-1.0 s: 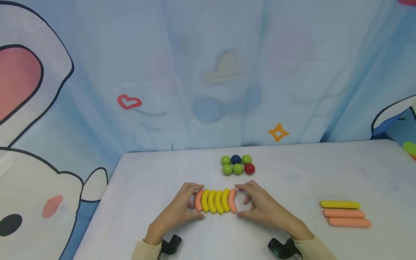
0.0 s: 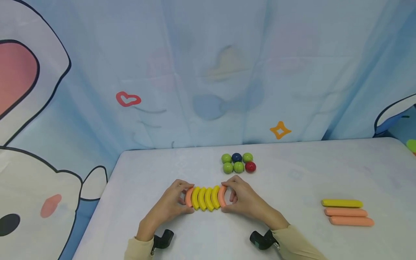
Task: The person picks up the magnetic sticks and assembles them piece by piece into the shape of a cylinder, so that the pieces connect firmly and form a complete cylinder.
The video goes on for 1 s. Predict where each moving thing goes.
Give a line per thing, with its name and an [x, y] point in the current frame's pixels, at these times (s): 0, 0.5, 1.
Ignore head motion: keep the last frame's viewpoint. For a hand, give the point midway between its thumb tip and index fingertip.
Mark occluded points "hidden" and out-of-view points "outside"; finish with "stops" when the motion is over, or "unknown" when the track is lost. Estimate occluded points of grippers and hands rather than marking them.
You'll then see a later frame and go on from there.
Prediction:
left hand: [206, 196] [199, 195] [198, 194]

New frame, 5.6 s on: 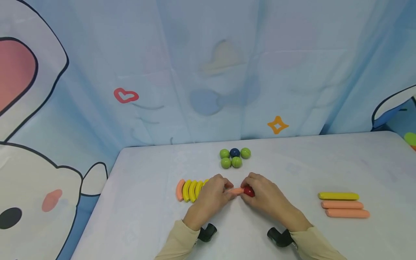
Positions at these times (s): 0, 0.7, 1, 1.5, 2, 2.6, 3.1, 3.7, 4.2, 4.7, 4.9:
pink curved magnetic stick: [235, 191] [262, 187] [265, 188] [265, 188] [263, 187] [257, 186] [253, 185] [251, 189] [252, 188] [262, 183] [263, 183]
red magnetic ball: [249, 191] [278, 190] [282, 191] [282, 192] [278, 192] [271, 191] [267, 190] [264, 208] [264, 208] [269, 204] [270, 204]
green magnetic ball: [237, 162] [240, 163] [241, 168] [242, 177] [238, 181] [237, 188] [238, 187] [237, 187] [238, 185] [249, 178] [250, 178]
left hand: [246, 190] [253, 163] [253, 166] [254, 175] [252, 180] [251, 187] [253, 186] [252, 186] [245, 182] [223, 182] [225, 186]
right hand: [252, 190] [280, 189] [284, 189] [281, 189] [278, 189] [271, 188] [268, 187] [258, 188] [258, 186] [268, 183] [269, 182]

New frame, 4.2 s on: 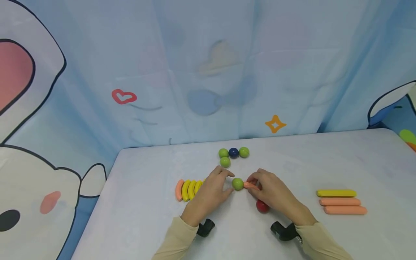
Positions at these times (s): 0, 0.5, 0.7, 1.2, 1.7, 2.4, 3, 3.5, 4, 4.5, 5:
yellow curved magnetic stick: [205, 185] [206, 186] [210, 188] [214, 189] [223, 189] [226, 187] [227, 186] [227, 186] [233, 183] [247, 177] [253, 175]
pink curved magnetic stick: [251, 186] [260, 182] [261, 181] [263, 182] [255, 185] [252, 187] [249, 187] [248, 187] [260, 195] [274, 204] [276, 204]
red magnetic ball: [263, 206] [268, 203] [269, 202] [271, 203] [264, 205] [261, 207] [261, 209] [261, 209] [262, 212] [266, 213] [265, 212]
green magnetic ball: [237, 184] [247, 177] [249, 177] [251, 177] [242, 181] [238, 184] [238, 184] [239, 184] [245, 182] [264, 181] [269, 182]
green magnetic ball: [225, 162] [225, 162] [225, 162] [225, 162] [225, 162] [225, 162] [225, 162] [225, 162] [225, 162] [229, 162] [229, 176]
left hand: [244, 181] [222, 182] [224, 185] [228, 188] [237, 187] [240, 184] [239, 184] [239, 185] [238, 180] [238, 161] [240, 174]
right hand: [257, 185] [267, 181] [268, 180] [270, 181] [261, 184] [257, 186] [248, 183] [247, 184] [253, 183] [270, 182] [275, 182]

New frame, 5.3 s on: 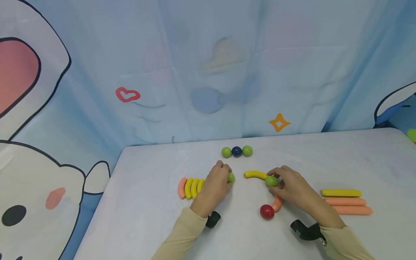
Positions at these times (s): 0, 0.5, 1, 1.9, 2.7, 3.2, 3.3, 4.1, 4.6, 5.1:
yellow curved magnetic stick: [200, 186] [200, 186] [200, 186] [200, 186] [204, 187] [206, 188] [209, 190] [225, 188] stops
yellow curved magnetic stick: [255, 174] [253, 174] [251, 174] [247, 176] [247, 176] [248, 176] [248, 175] [253, 176] stops
pink curved magnetic stick: [278, 204] [275, 203] [274, 203] [268, 204] [267, 203] [268, 203] [268, 204] [270, 206] [270, 206] [268, 210]
red magnetic ball: [267, 212] [265, 211] [263, 211] [257, 212] [257, 212] [257, 212] [257, 212] [255, 214] stops
green magnetic ball: [271, 181] [269, 181] [268, 181] [262, 182] hidden hidden hidden [266, 180] [266, 188] [266, 188]
left hand: [241, 176] [243, 176] [246, 177] [246, 178] [224, 178] [221, 184] [222, 186] [237, 185] [240, 182] [240, 182]
right hand: [279, 182] [276, 182] [274, 182] [269, 182] [258, 175] [261, 176] [262, 176] [266, 178] [270, 177] [267, 216]

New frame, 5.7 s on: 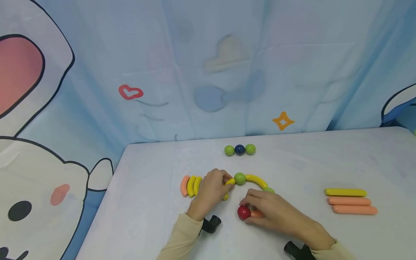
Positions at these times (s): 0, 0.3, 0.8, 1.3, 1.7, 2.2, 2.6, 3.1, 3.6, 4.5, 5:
yellow curved magnetic stick: [257, 180] [256, 181] [256, 182] [255, 182] [259, 188] [259, 189] [257, 183] stops
pink curved magnetic stick: [259, 214] [249, 214] [248, 213] [247, 213] stops
red magnetic ball: [244, 212] [236, 209] [230, 204] [229, 204] [230, 204] [230, 205] [229, 203] stops
green magnetic ball: [270, 191] [268, 193] [265, 198] [262, 203] stops
left hand: [243, 182] [243, 182] [243, 182] [244, 185] [246, 204] [245, 205] [244, 204] [244, 202] [243, 203] [240, 177] [242, 181]
right hand: [252, 212] [245, 209] [240, 201] [255, 178] [248, 177] [248, 179] [250, 179] [270, 205] [268, 204] [310, 184] [339, 187]

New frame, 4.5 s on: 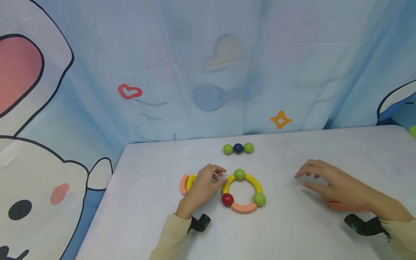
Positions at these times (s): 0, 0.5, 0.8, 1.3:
long straight yellow magnetic stick: [339, 186] [338, 185] [336, 180] [284, 173]
right hand: [307, 182] [336, 184] [333, 182] [286, 171]

